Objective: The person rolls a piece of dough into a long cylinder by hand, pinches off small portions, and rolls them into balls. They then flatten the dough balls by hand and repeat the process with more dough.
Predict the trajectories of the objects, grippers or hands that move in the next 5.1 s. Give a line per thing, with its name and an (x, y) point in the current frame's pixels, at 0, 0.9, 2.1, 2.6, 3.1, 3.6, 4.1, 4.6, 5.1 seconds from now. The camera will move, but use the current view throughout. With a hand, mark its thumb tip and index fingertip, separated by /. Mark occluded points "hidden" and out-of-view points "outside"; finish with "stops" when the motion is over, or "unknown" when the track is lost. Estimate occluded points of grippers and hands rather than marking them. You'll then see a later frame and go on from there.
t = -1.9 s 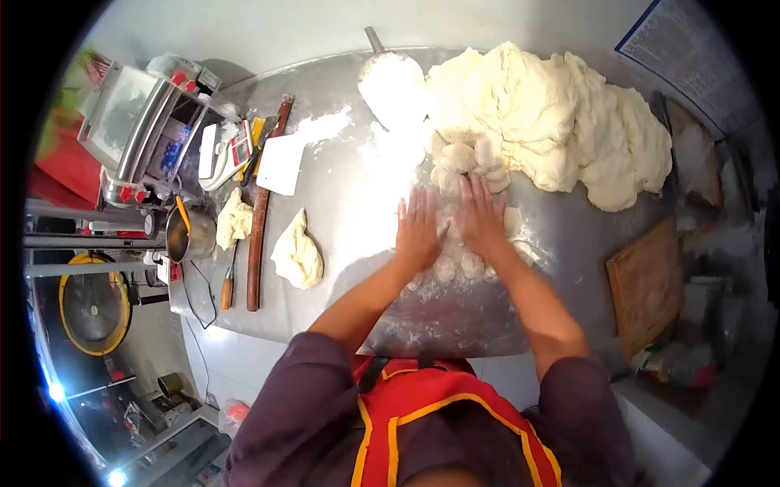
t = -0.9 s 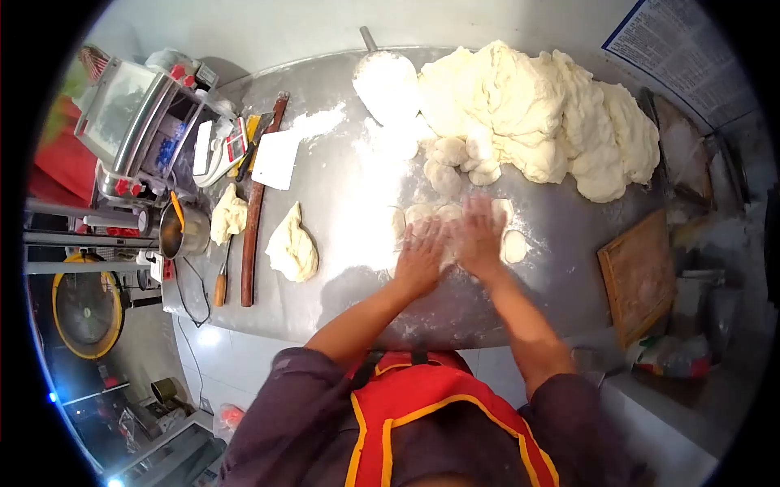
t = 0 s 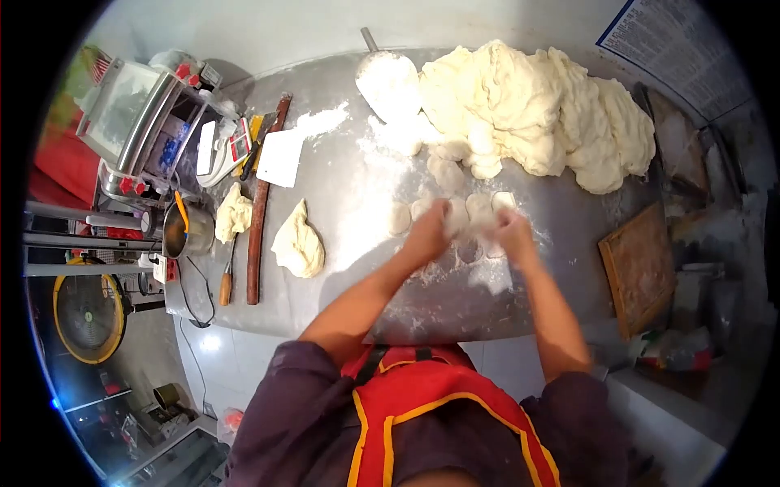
large piece of dough: (297, 243) (297, 243) (297, 243) (297, 243) (297, 243) (302, 243) (309, 272) (326, 251) (323, 249)
flattened dough disc: (495, 246) (490, 246) (523, 197) (504, 208) stops
flattened dough disc: (503, 203) (503, 203) (510, 187) (488, 190) hidden hidden hidden hidden hidden
flattened dough disc: (479, 208) (479, 208) (492, 173) (473, 167) hidden hidden hidden hidden hidden
left hand: (459, 230)/(446, 209) (459, 236)/(456, 207) (470, 168)/(482, 146) (410, 232)/(404, 215) (373, 195)/(363, 172) (301, 241)/(283, 228) (305, 276)/(301, 265) (307, 210)/(305, 206) (317, 249)/(316, 248)
right hand: (482, 235)/(492, 221) (492, 257)/(497, 233) (512, 202)/(526, 184) (415, 272)/(415, 252) (471, 175)/(478, 163) (335, 216)/(342, 203) (296, 264)/(301, 255) (315, 208)/(322, 202) (317, 245)/(321, 240)

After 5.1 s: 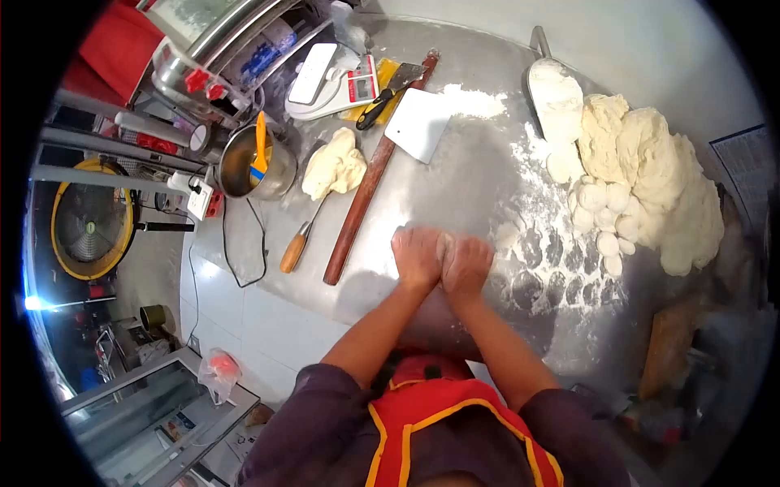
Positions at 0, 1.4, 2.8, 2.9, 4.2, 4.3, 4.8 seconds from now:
large piece of dough: (444, 247) (430, 274) (520, 328) (528, 318) (522, 314) (527, 304) (518, 323)
left hand: (438, 245)/(433, 242) (430, 289)/(434, 261) (523, 329)/(536, 305) (545, 298)/(555, 273) (508, 312)/(521, 286) (521, 285)/(534, 261) (518, 349)/(534, 327)
right hand: (449, 245)/(454, 240) (428, 288)/(441, 267) (525, 334)/(545, 317) (546, 310)/(564, 290) (512, 307)/(536, 287) (525, 287)/(547, 267) (515, 345)/(533, 327)

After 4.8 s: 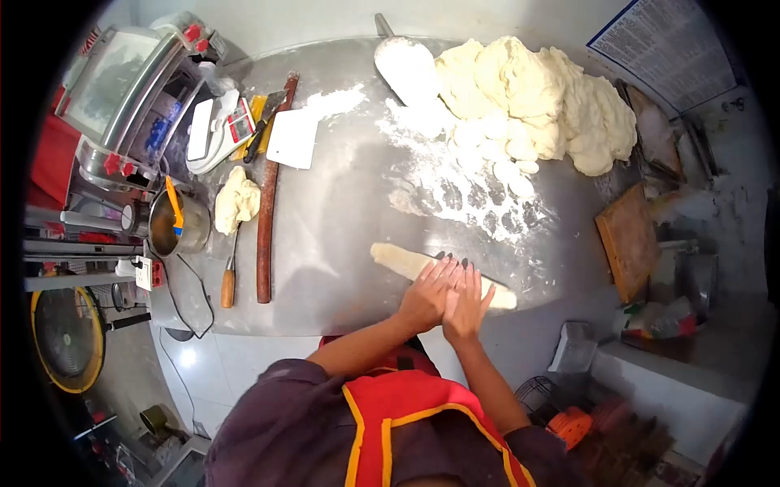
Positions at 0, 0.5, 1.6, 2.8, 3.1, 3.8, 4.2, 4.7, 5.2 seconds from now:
large piece of dough: (444, 274) (461, 236) (457, 229) (453, 244) (455, 241) (444, 260) (455, 229) (453, 266) (451, 263)
left hand: (452, 297)/(458, 270) (476, 213)/(469, 181) (434, 200)/(424, 169) (452, 243)/(455, 214) (453, 246)/(458, 217) (407, 277)/(405, 242) (419, 191)/(408, 165) (444, 293)/(451, 257) (436, 284)/(442, 247)
right hand: (447, 295)/(459, 272) (478, 215)/(495, 192) (503, 215)/(521, 194) (446, 234)/(463, 207) (449, 246)/(464, 216) (433, 276)/(440, 246) (503, 212)/(518, 198) (463, 304)/(477, 273) (479, 295)/(495, 264)

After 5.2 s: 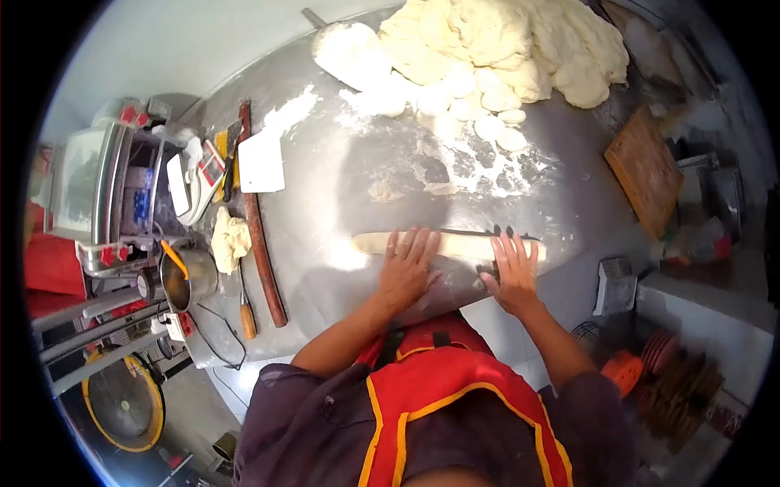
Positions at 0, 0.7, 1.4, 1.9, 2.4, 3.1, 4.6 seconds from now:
large piece of dough: (448, 246) (397, 255) (406, 256) (412, 256) (428, 239) (427, 240) (414, 242)
left hand: (439, 271)/(434, 232) (367, 235)/(348, 203) (462, 259)/(458, 233) (459, 267)/(463, 233) (495, 235)/(481, 217) (498, 230)/(490, 219) (479, 233)/(469, 220)
right hand: (487, 272)/(496, 237) (437, 175)/(464, 159) (481, 196)/(484, 180) (486, 268)/(483, 236) (497, 228)/(496, 209) (499, 228)/(498, 214) (476, 225)/(476, 213)

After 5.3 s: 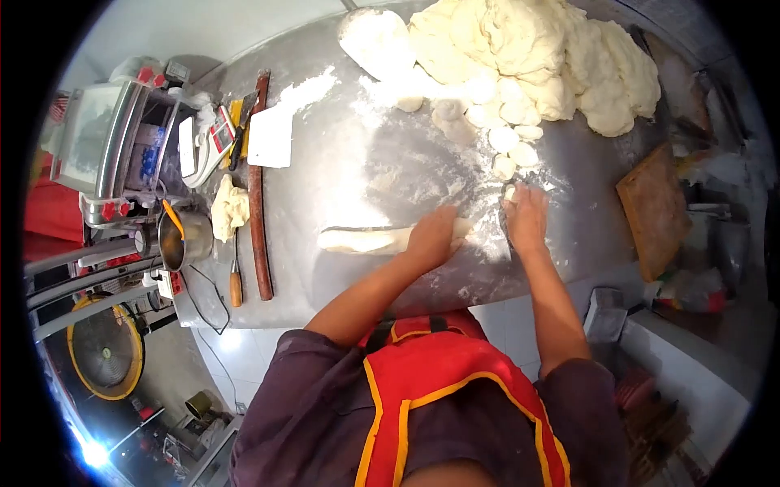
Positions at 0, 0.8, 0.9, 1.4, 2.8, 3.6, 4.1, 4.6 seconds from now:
large piece of dough: (396, 239) (393, 242) (392, 243) (393, 243) (397, 243) (378, 241) (393, 239) (396, 243)
left hand: (461, 242)/(457, 215) (449, 252)/(447, 229) (450, 252)/(447, 230) (449, 257)/(448, 237) (449, 255)/(447, 229) (455, 245)/(459, 236) (453, 248)/(448, 218) (459, 247)/(449, 232)
right hand: (507, 203)/(517, 184) (463, 242)/(468, 226) (461, 244)/(465, 231) (457, 233)/(455, 229) (562, 201)/(563, 201) (235, 196)/(235, 154) (466, 216)/(470, 200) (449, 244)/(452, 230)

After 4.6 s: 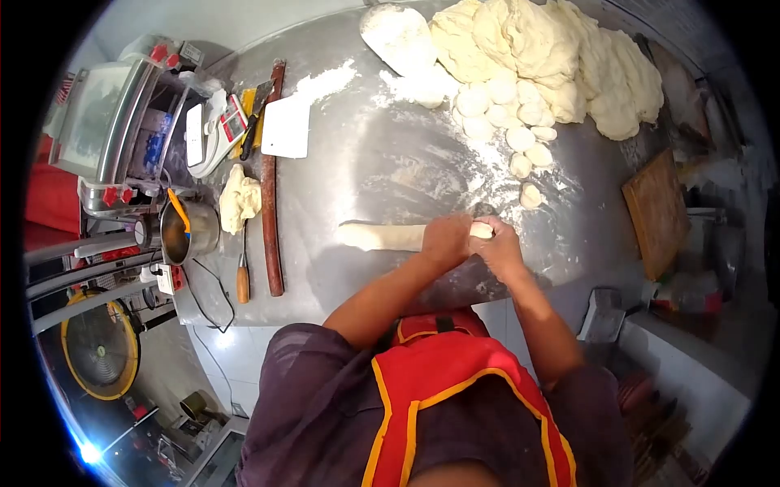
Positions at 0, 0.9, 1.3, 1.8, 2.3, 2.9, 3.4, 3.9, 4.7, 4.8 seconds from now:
large piece of dough: (417, 237) (404, 231) (405, 232) (397, 232) (396, 228) (398, 232) (385, 224) (401, 229) (392, 226) (392, 227)
small dough portion: hidden hidden hidden (481, 240) (491, 221) (502, 199) (502, 199) (502, 199) (502, 199) hidden
left hand: (479, 242)/(468, 227) (456, 233)/(443, 211) (459, 235)/(451, 220) (459, 233)/(443, 227) (441, 234)/(435, 210) (440, 233)/(432, 234) (419, 231)/(402, 205) (437, 235)/(429, 217) (417, 235)/(399, 211) (418, 235)/(405, 211)
right hand: (470, 238)/(473, 225) (484, 167)/(500, 147) (454, 233)/(456, 216) (472, 243)/(470, 227) (464, 211)/(472, 181) (438, 230)/(437, 225) (456, 169)/(462, 150) (433, 231)/(434, 213) (466, 211)/(474, 188) (460, 209)/(470, 180)

